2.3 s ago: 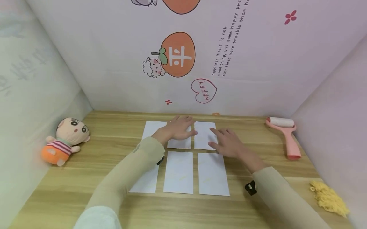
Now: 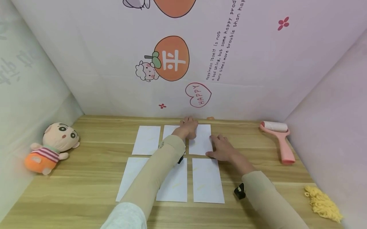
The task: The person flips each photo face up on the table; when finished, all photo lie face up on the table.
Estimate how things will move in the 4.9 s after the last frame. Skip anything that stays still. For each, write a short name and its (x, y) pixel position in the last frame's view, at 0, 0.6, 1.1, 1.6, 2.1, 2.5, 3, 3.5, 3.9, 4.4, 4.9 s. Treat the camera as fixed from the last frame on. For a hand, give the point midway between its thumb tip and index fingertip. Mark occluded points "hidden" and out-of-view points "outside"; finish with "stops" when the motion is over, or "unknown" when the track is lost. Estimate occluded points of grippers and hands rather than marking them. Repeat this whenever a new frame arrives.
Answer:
photo with dark picture: (201, 140) (201, 139) (200, 137) (201, 135) (206, 134) (206, 134) (203, 133) (203, 135) (203, 137) stops
left hand: (199, 128) (201, 127) (206, 121) (205, 120) (205, 118) (204, 116) (198, 120) (197, 123) (198, 130) (199, 133) (199, 134)

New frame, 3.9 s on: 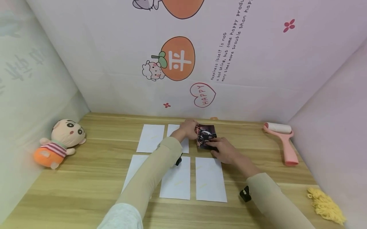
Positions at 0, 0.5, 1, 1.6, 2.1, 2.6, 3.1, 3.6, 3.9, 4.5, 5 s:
left hand: (202, 130) (202, 133) (203, 133) (203, 134) (202, 130) (180, 126) (180, 131) stops
right hand: (213, 147) (212, 148) (212, 150) (214, 149) (212, 141) (195, 145) (190, 150) stops

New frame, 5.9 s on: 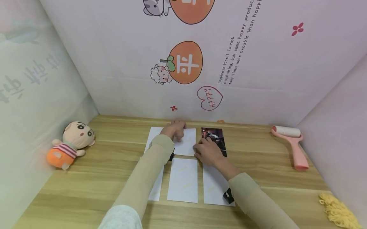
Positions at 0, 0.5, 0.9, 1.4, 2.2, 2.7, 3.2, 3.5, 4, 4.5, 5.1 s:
red autumn forest photo: (185, 142) (184, 140) (184, 139) (185, 138) (190, 135) (188, 133) (186, 135) (186, 138) (186, 140) stops
left hand: (187, 134) (187, 132) (188, 130) (191, 122) (192, 121) (185, 122) (183, 126) (183, 129) (185, 139) stops
right hand: (197, 152) (200, 148) (199, 149) (196, 149) (196, 144) (193, 143) (191, 147) (191, 148) (191, 151) stops

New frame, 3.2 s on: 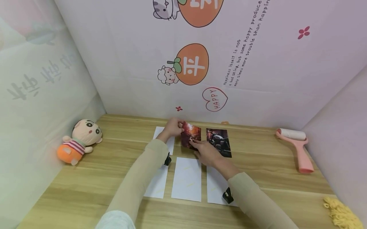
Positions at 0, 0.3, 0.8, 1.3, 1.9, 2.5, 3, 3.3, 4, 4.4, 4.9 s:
left hand: (188, 126) (188, 129) (190, 139) (191, 138) (191, 137) (191, 136) (187, 134) (174, 132) (167, 134) stops
right hand: (195, 147) (196, 148) (196, 151) (196, 151) (195, 152) (195, 150) (191, 150) (181, 151) (174, 152) stops

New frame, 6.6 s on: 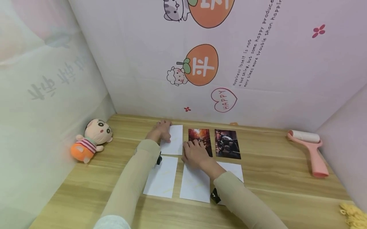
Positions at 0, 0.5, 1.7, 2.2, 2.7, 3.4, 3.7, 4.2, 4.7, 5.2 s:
purple sunset photo: (172, 140) (171, 139) (173, 138) (171, 132) (172, 132) (174, 137) stops
left hand: (174, 132) (173, 131) (177, 121) (174, 121) (170, 127) (170, 131) (172, 133) (171, 133) (175, 126) (219, 152)
right hand: (186, 149) (187, 147) (180, 138) (176, 139) (175, 143) (176, 147) (176, 149) (175, 150) (182, 149) (220, 183)

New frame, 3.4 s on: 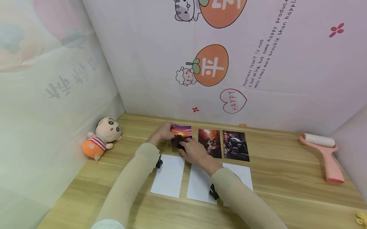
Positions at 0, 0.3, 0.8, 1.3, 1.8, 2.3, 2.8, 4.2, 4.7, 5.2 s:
left hand: (178, 131) (179, 133) (178, 133) (183, 127) (227, 154) (238, 176) (238, 176) (239, 175) (241, 171) (244, 170)
right hand: (183, 147) (184, 149) (183, 150) (189, 149) (228, 185) (241, 200) (241, 199) (242, 201) (245, 201) (254, 194)

